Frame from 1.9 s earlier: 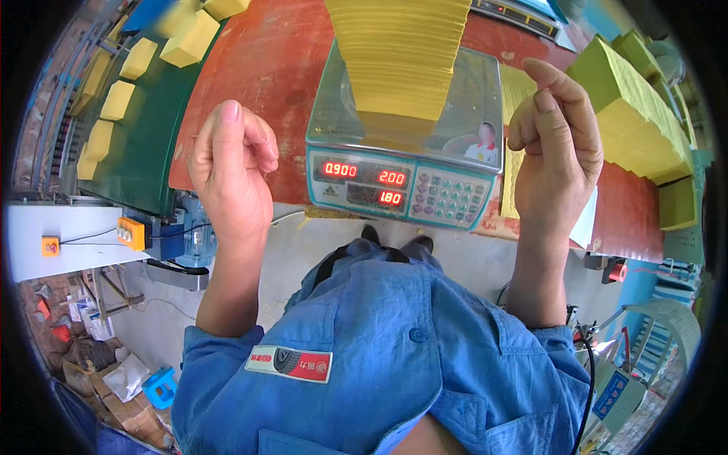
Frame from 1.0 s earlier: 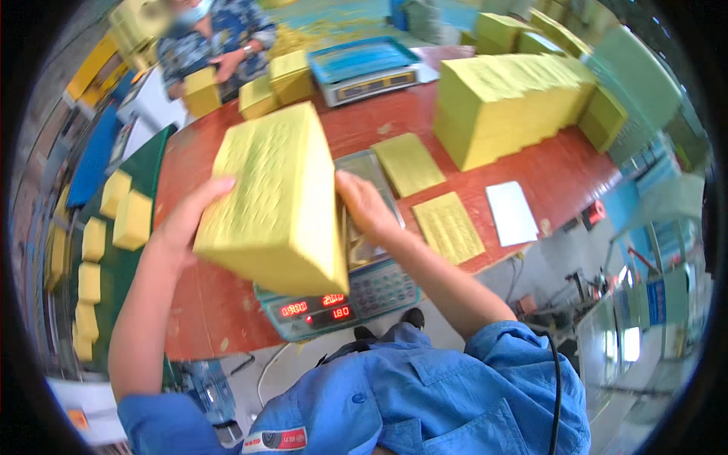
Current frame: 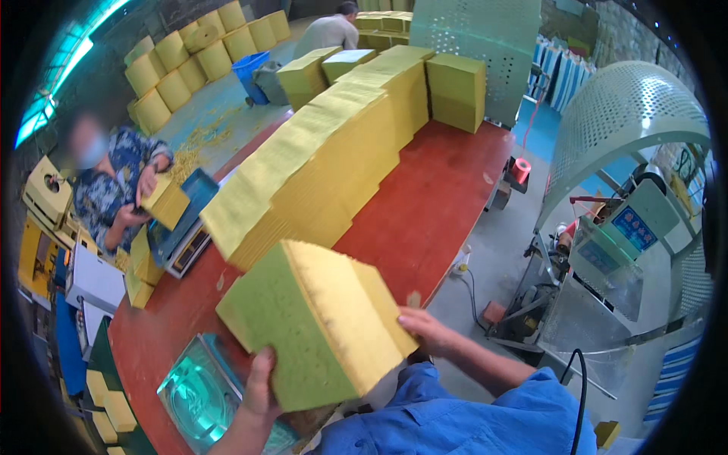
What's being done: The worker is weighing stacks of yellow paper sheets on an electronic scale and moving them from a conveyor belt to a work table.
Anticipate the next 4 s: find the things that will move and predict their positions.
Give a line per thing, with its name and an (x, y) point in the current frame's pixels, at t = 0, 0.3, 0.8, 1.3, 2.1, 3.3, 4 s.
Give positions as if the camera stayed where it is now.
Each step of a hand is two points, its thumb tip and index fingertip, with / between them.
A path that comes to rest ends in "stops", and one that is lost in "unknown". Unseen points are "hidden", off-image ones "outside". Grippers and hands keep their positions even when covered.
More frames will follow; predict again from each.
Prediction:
tall yellow paper stack: (316, 324) (415, 187) (459, 106) (457, 95) (457, 189) stops
left hand: (262, 350)/(291, 331) (369, 194)/(385, 199) (440, 96)/(433, 115) (444, 78)/(438, 96) outside outside outside
right hand: (398, 317)/(380, 313) (448, 200)/(437, 215) (469, 188)/(469, 178) (467, 191)/(464, 181) outside/(274, 443) outside outside

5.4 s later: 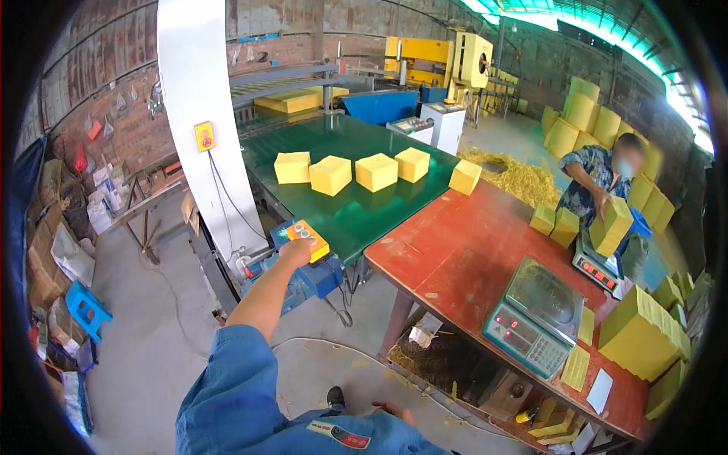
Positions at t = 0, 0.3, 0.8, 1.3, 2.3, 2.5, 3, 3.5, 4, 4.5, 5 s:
short yellow paper stack: (292, 167) (292, 167) (292, 167) (292, 167) (292, 167) (292, 167) (292, 167) (292, 167) (292, 167) (379, 264) (422, 299)
left hand: (307, 253)/(314, 243) (307, 251)/(314, 243) (305, 252)/(312, 243) (302, 252)/(310, 241) (301, 253)/(309, 241) (300, 252)/(308, 241) (296, 258)/(308, 244) (296, 261)/(309, 246) (324, 234)/(330, 219) (381, 235)/(380, 228) (414, 260)/(418, 261)
right hand: (377, 414)/(373, 405) (370, 411)/(368, 404) (370, 409)/(368, 402) (370, 409)/(367, 401) (368, 405)/(365, 398) (369, 402)/(366, 395) (366, 375)/(362, 369) (360, 339)/(355, 335) (365, 328)/(361, 324) (384, 295)/(383, 296) (467, 305)/(450, 294)

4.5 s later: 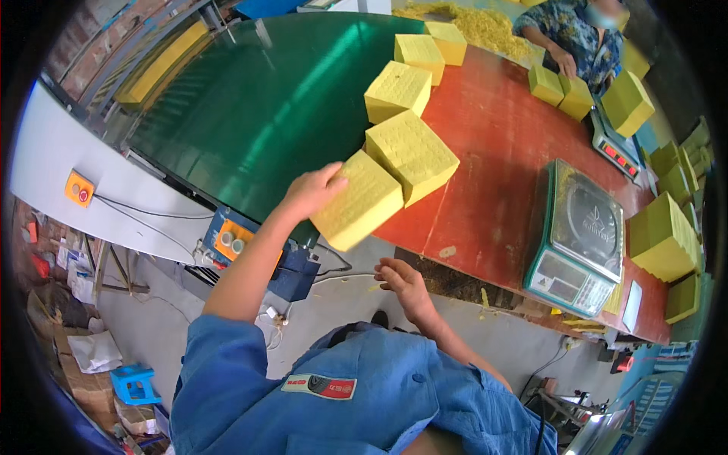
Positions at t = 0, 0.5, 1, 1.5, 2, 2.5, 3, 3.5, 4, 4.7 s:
short yellow paper stack: (355, 201) (485, 271) (620, 221) (607, 220) stops
short yellow paper stack: (413, 154) (413, 154) (413, 154) (413, 154) (437, 174) (476, 233) (448, 243) (547, 265) (628, 191) (624, 190)
left hand: (344, 181)/(339, 166) (421, 242)/(422, 227) (603, 218)/(602, 219) (511, 204)/(508, 190) (429, 152)/(422, 137) (407, 245)/(405, 245) (415, 256)/(421, 243) (520, 286)/(525, 259) (649, 179)/(627, 177) (641, 168)/(616, 177)
right hand: (384, 269)/(380, 261) (514, 291)/(484, 269) (633, 243)/(640, 224) (617, 254)/(623, 227) (506, 205)/(508, 172) (505, 246)/(522, 212) (481, 288)/(498, 265) (585, 302)/(567, 276) (644, 205)/(631, 200) (638, 211)/(624, 207)

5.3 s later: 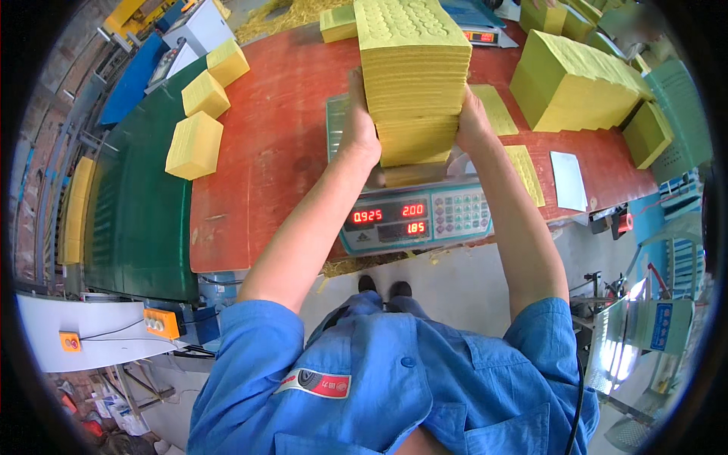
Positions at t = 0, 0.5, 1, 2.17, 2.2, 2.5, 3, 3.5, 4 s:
thin pile of embossed yellow sheets: (526, 175) (526, 175) (526, 175) (526, 175) (526, 175) (514, 176) (520, 214) (548, 201) (528, 197)
left hand: (352, 67)/(385, 62) (293, 136)/(303, 112) (254, 169)/(272, 139) (471, 203)/(474, 164) (500, 219)/(506, 185) (522, 230)/(520, 193) (513, 251)/(516, 232) (527, 216)/(527, 219) (524, 189)/(522, 173)
right hand: (454, 68)/(432, 76) (512, 122)/(482, 97) (545, 159)/(510, 126) (527, 182)/(520, 159) (530, 184)/(528, 165) (534, 209)/(540, 193) (542, 236)/(538, 238) (574, 228)/(567, 230) (546, 219)/(540, 219)

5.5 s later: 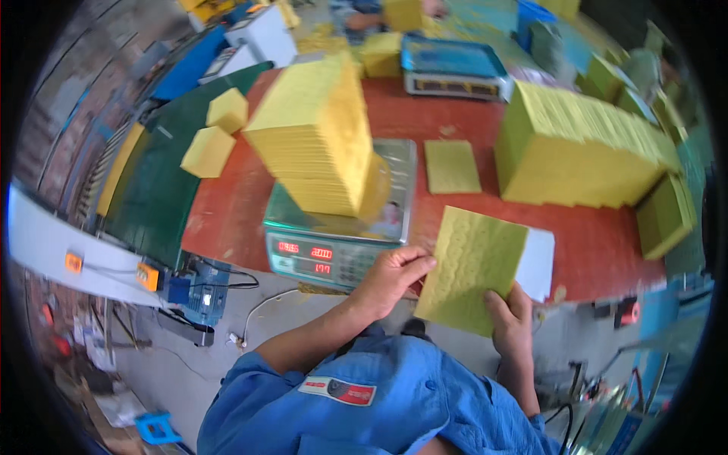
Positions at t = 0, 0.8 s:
few embossed yellow sheets: (471, 271) (310, 85)
left hand: (432, 259)/(436, 268) (281, 81)/(277, 96)
right hand: (487, 294)/(486, 274) (339, 79)/(351, 67)

